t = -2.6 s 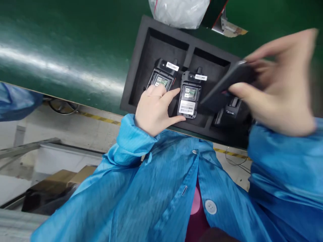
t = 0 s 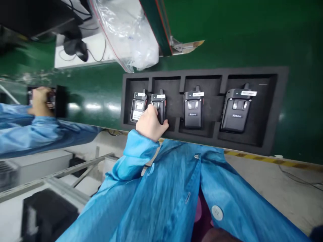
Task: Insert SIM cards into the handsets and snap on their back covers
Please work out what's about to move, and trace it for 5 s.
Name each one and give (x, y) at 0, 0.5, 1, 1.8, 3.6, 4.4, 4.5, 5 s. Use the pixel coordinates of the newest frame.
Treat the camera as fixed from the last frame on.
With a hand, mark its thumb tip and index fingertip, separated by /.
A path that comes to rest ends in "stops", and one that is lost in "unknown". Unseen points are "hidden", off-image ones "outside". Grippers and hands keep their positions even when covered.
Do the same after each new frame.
black handset back cover: (158, 108) (158, 108) (158, 108) hidden (157, 114) (273, 21) outside outside
black handset back cover: hidden hidden hidden (132, 113) (137, 112) (204, 27) outside outside
black foam tray of handsets: (183, 108) (183, 108) (183, 108) (183, 108) (180, 107) outside hidden outside
left hand: (164, 120)/(157, 114) (159, 121)/(152, 119) (126, 120)/(132, 114) (127, 123)/(133, 118) (130, 117)/(123, 119) (165, 54)/(160, 71) (178, 30)/(167, 54) (184, 6)/(180, 26)

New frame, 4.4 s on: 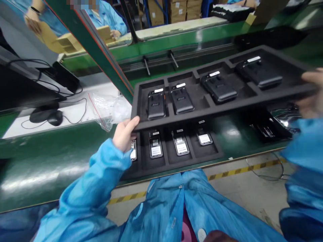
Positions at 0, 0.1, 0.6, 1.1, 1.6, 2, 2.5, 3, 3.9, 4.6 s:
black handset back cover: (182, 101) (184, 87) (171, 83) (172, 85) (174, 95) (174, 95) hidden hidden hidden hidden
black handset back cover: (156, 106) (161, 93) (156, 87) (160, 87) (164, 96) (164, 96) hidden hidden hidden hidden
black foam tray of handsets: (202, 91) (202, 78) (181, 80) (182, 82) (181, 94) (181, 94) (181, 94) hidden hidden hidden
small translucent gasket: hidden hidden hidden hidden (168, 138) (179, 140) (206, 132) (201, 129) stops
left hand: (140, 117)/(138, 124) (145, 106)/(141, 115) (145, 91)/(146, 99) (153, 86)/(159, 95) (147, 121)/(168, 138) (158, 135)/(177, 143) (191, 145)/(192, 143) (197, 142)/(201, 132) (200, 143)/(201, 131) (202, 143)/(200, 129)
right hand: (299, 77)/(310, 68) (290, 59)/(301, 55) (221, 66)/(221, 68) (206, 85)/(213, 78) (168, 138)/(165, 137) (179, 140)/(182, 140) (207, 130)/(209, 130) (203, 126)/(204, 128) (213, 135)/(206, 132) (208, 135)/(205, 128)

